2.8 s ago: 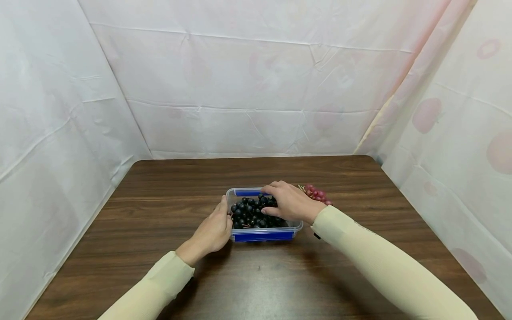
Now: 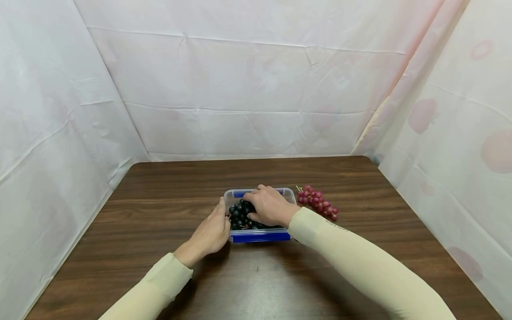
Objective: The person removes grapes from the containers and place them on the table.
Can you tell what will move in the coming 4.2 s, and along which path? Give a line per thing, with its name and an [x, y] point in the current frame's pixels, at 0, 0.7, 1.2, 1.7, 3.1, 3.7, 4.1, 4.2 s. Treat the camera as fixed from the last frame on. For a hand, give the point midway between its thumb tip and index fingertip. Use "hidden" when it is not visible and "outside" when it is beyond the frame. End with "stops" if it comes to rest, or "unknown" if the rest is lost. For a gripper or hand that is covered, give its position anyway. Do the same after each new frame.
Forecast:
right hand: [243, 210] [244, 209] [247, 210] [249, 211] [250, 207] [251, 200] [251, 196] [251, 196]

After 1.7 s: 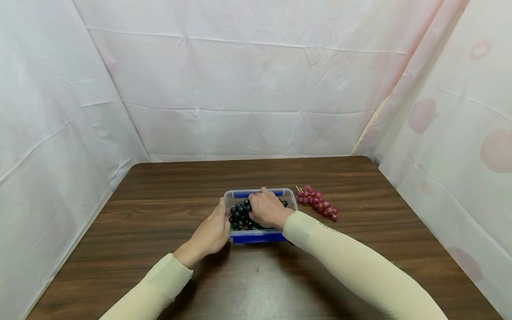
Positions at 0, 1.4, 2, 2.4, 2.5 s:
right hand: [249, 211] [250, 208] [251, 201] [251, 197] [251, 196]

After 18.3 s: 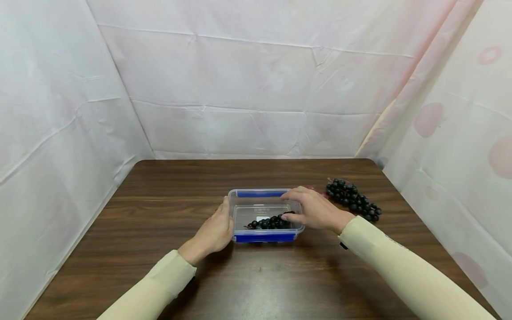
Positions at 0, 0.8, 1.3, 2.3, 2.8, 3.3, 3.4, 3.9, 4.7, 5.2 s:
right hand: [280, 210] [273, 216] [271, 220] [266, 225] [264, 226] [264, 227] [264, 227] [263, 224] [260, 222] [260, 221]

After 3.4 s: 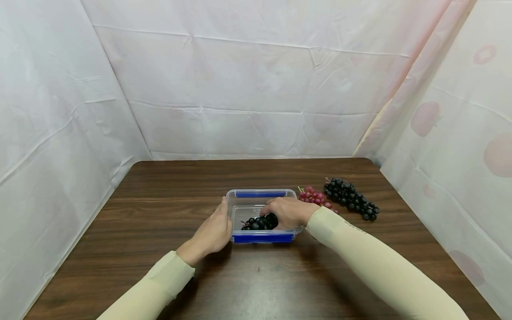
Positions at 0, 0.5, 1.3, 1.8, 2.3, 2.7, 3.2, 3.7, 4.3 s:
small bunch of black grapes: [264, 222] [263, 222] [261, 221] [262, 218] [261, 211] [264, 207] [266, 204] [271, 197] [278, 192]
right hand: [262, 227] [261, 224] [258, 222] [258, 221] [258, 214] [260, 213] [262, 209] [266, 202] [274, 195]

